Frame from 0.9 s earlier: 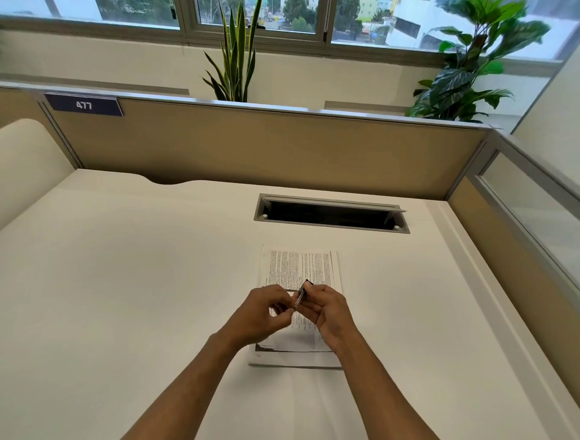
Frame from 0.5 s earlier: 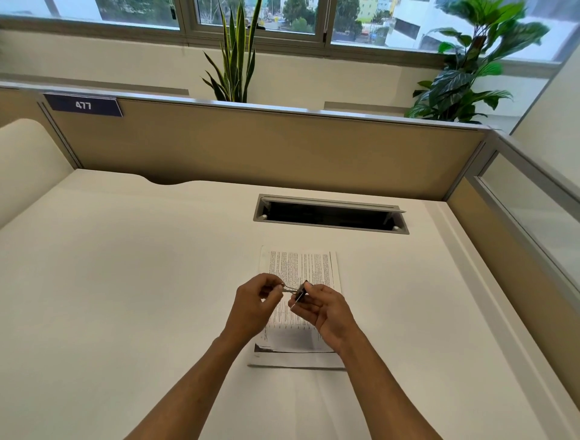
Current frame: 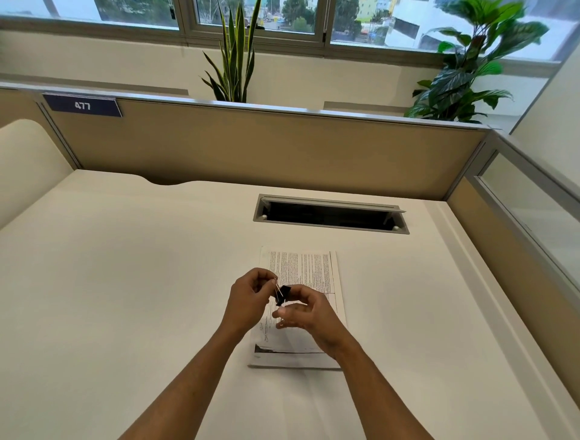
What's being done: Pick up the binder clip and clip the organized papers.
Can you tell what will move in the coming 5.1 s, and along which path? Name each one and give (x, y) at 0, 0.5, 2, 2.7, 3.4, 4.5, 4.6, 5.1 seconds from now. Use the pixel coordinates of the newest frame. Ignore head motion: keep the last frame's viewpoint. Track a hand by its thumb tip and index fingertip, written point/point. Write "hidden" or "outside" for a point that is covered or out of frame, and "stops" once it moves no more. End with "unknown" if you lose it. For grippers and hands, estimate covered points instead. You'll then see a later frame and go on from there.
black binder clip: (283, 294) (275, 305) (293, 294) (325, 294) (323, 295) (329, 261) (329, 261) (323, 280)
stack of printed papers: (298, 308) (298, 308) (298, 308) (298, 308) (298, 303) (302, 258) (304, 254) (300, 264)
left hand: (270, 283)/(275, 280) (273, 289)/(282, 289) (293, 288)/(301, 288) (279, 299)/(259, 283) (281, 282)/(264, 284) (275, 251)/(272, 238) (275, 249)/(271, 234) (267, 244)/(257, 231)
right hand: (276, 310)/(276, 292) (281, 314)/(274, 304) (296, 300)/(297, 286) (324, 301)/(337, 292) (323, 302)/(337, 293) (335, 268)/(342, 243) (336, 269)/(342, 241) (328, 289)/(334, 261)

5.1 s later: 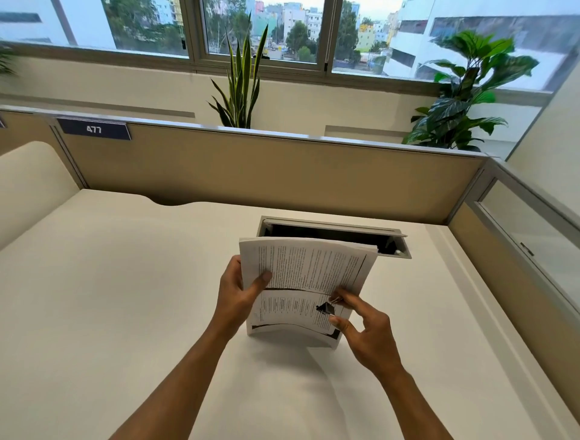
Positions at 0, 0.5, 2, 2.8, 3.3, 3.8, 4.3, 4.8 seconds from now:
black binder clip: (325, 308) (330, 313) (252, 238) (245, 236) (258, 237) (273, 236) (231, 212) (211, 196)
stack of printed papers: (303, 291) (300, 289) (288, 293) (291, 302) (304, 314) (302, 312) (249, 275) (222, 241)
left hand: (270, 270)/(260, 257) (263, 248)/(264, 244) (266, 249)/(265, 253) (251, 251)/(254, 249) (264, 252)/(266, 249) (272, 305)/(262, 284) (225, 272)/(216, 252) (203, 239)/(197, 225)
right hand: (331, 318)/(337, 288) (334, 323)/(337, 292) (254, 229)/(252, 216) (329, 239)/(363, 204) (338, 309)/(339, 297) (333, 304)/(333, 291) (279, 271)/(284, 262) (252, 243)/(257, 231)

